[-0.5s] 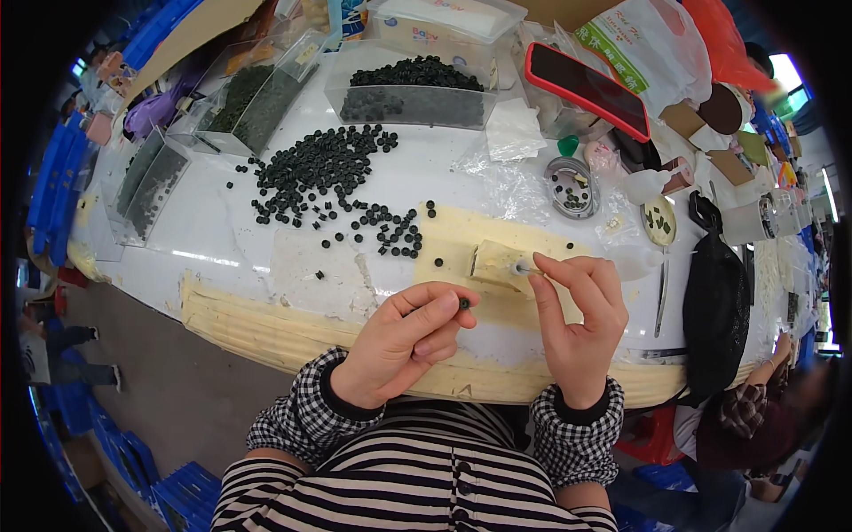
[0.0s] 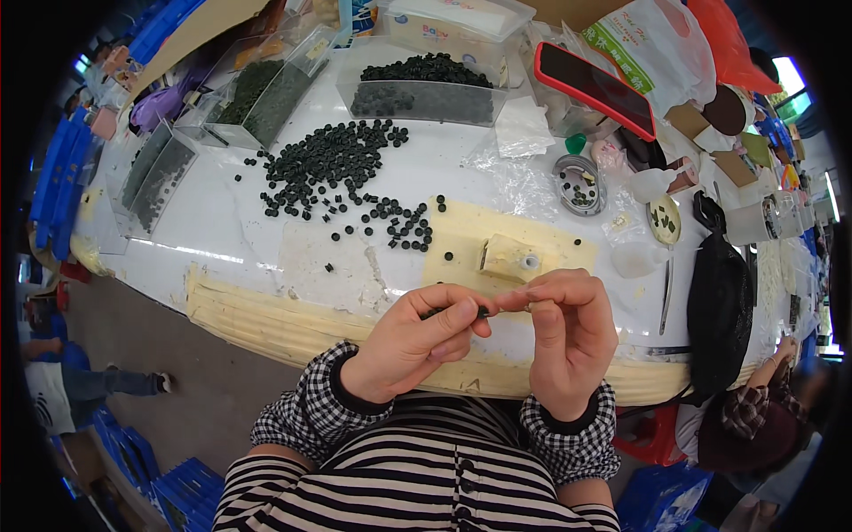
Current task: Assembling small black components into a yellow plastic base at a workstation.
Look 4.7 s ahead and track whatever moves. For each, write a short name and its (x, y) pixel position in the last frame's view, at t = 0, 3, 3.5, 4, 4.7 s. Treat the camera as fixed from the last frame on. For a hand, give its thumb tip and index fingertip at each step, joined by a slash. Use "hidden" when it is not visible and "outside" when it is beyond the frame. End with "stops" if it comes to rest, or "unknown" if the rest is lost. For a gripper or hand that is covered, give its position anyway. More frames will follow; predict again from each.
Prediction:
small black round component: (482, 313) (478, 302) (480, 297) stops
handful of small black parts: (431, 314) (427, 309) (414, 318) (417, 309) (415, 318)
thin wooden applicator stick: (513, 310) (542, 255) stops
left hand: (464, 301)/(489, 307) (457, 290)/(483, 299) (474, 310)/(480, 283) stops

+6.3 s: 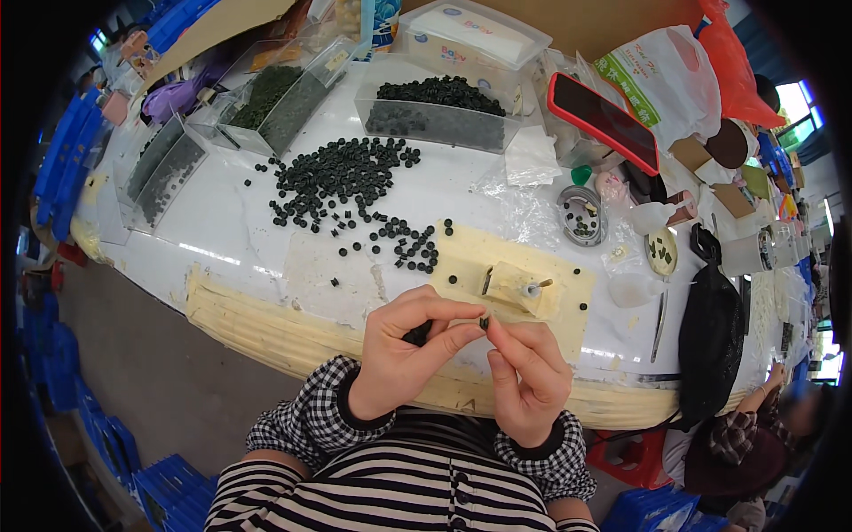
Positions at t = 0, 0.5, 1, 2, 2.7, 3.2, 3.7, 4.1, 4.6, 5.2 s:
right hand: (487, 349)/(490, 321) (487, 353)/(489, 325) (489, 351)/(492, 322) (491, 353)/(493, 325) (489, 356)/(492, 327) (489, 356)/(489, 332) (489, 355)/(494, 328) (526, 388)/(526, 376) outside unknown

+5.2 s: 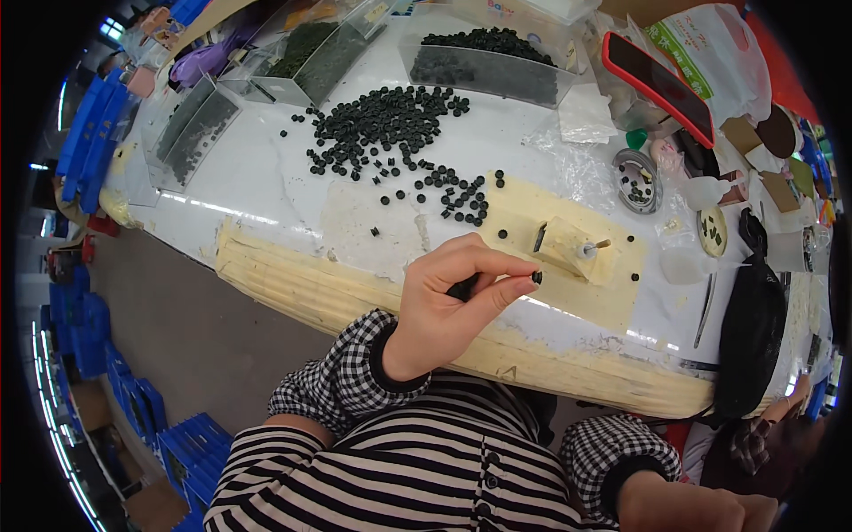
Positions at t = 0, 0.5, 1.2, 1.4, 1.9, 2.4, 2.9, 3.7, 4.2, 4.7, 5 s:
small black round component: (537, 278) (536, 275) (529, 287) (530, 287) (531, 294) (538, 299) (542, 296) (539, 300) (550, 290) (544, 290) (547, 299)
handful of small black parts: (462, 289) (462, 288) (455, 297) (457, 299) (459, 303) (465, 306) (464, 309) (463, 309) (472, 322) (472, 322) (469, 311)
left hand: (523, 290)/(527, 271) (521, 289)/(528, 269) (516, 296)/(522, 277) (517, 297)/(524, 277) (519, 300)/(529, 279) (522, 305)/(532, 287) (524, 307)/(534, 287) (522, 309)/(533, 288) (528, 307)/(548, 275) (519, 318)/(545, 284) (524, 314)/(543, 291)

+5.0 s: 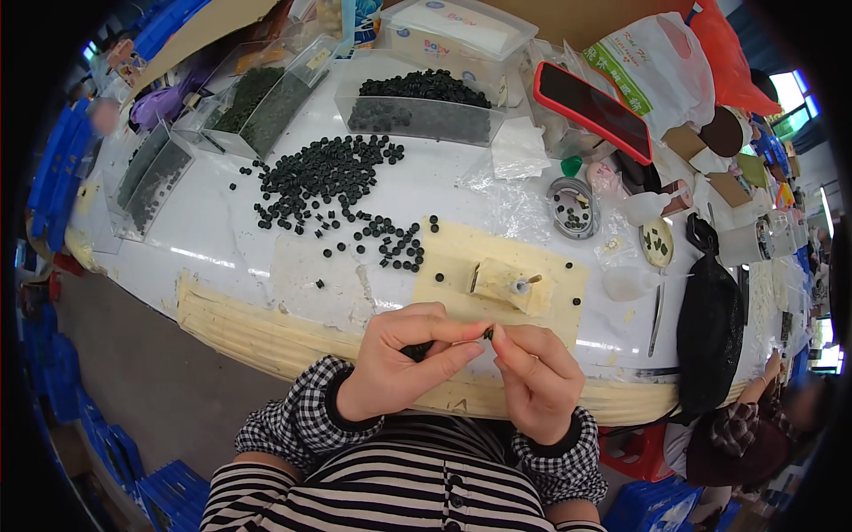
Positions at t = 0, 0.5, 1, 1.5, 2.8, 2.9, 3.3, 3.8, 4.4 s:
small black round component: (489, 332) (483, 335) (486, 333) (493, 326) (491, 343) (491, 343) (489, 345) (487, 348) (466, 334)
left hand: (468, 349)/(484, 326) (467, 345)/(479, 324) (471, 345)/(485, 320) (470, 356)/(492, 323) (474, 350)/(486, 331) (474, 350)/(487, 330) (477, 354)/(493, 329) (473, 353)/(486, 334) (450, 342)/(459, 327)
right hand: (495, 358)/(493, 331) (497, 358)/(497, 329) (493, 359)/(493, 330) (503, 357)/(498, 326) (499, 366)/(497, 339) (499, 366)/(497, 339) (496, 364)/(496, 339) (498, 361)/(499, 335) (508, 356)/(510, 330)

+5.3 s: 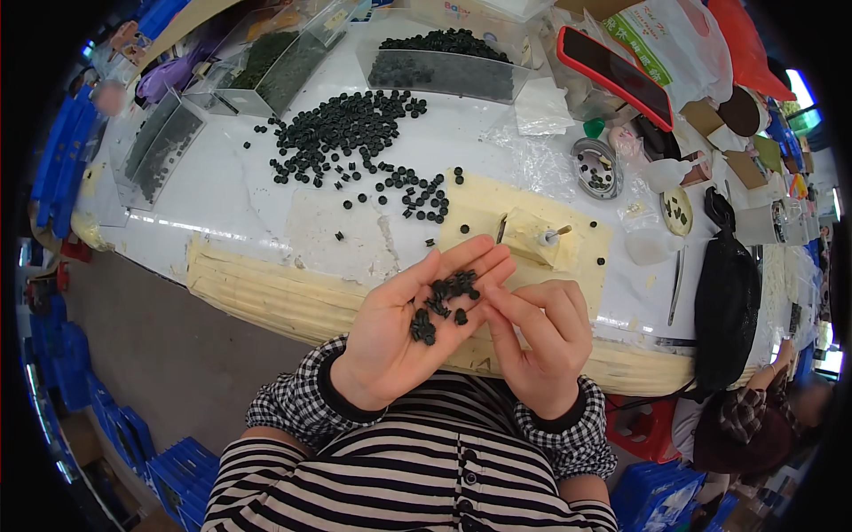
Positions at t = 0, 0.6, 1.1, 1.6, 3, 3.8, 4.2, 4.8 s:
handful of small black parts: (443, 302) (449, 305) (454, 308) (457, 305) (461, 311) (463, 313) (467, 330) (448, 293)
small black round component: (461, 317) (466, 319) (492, 312) (510, 298) (530, 293) hidden hidden hidden
small black cap piece: hidden hidden hidden hidden hidden (493, 309) (507, 300) (501, 293)
right hand: (493, 310)/(497, 287) (473, 330)/(480, 315) (498, 322)/(505, 306) (517, 310)/(525, 295) (529, 305)/(537, 288) (504, 320)/(508, 305) (518, 309)/(522, 299) (523, 313)/(533, 296)

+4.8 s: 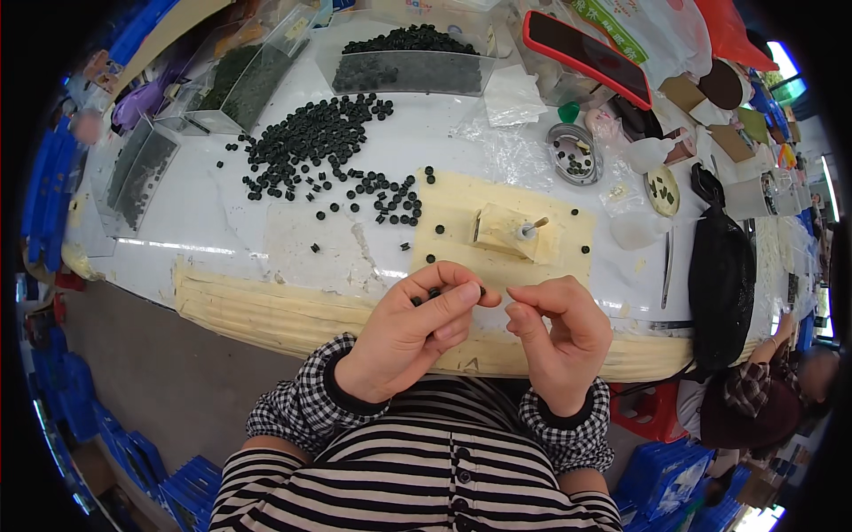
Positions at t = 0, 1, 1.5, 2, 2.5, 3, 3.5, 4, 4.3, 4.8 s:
handful of small black parts: (426, 297) (414, 294) (416, 295) (424, 301) (424, 304) (425, 305) (418, 304) (411, 309) (416, 306) (421, 303)
small black round component: hidden (522, 294) (509, 300) (484, 298) (483, 301) (483, 304) (483, 291) (480, 296) (481, 298) (488, 294)
left hand: (464, 286)/(479, 283) (449, 282)/(475, 267) (448, 286)/(473, 271) (462, 299)/(476, 285) (465, 302)/(478, 290) (465, 299)/(480, 296) (468, 302)/(480, 288) (468, 308)/(477, 289) (468, 308)/(478, 292) (474, 302)/(485, 285)
right hand: (506, 310)/(514, 293) (525, 306)/(516, 278) (505, 313)/(507, 287) (486, 307)/(497, 287) (483, 309)/(495, 287) (482, 317)/(493, 288) (488, 315)/(493, 287) (484, 322)/(488, 295) (486, 323)/(487, 297) (495, 315)/(496, 288)

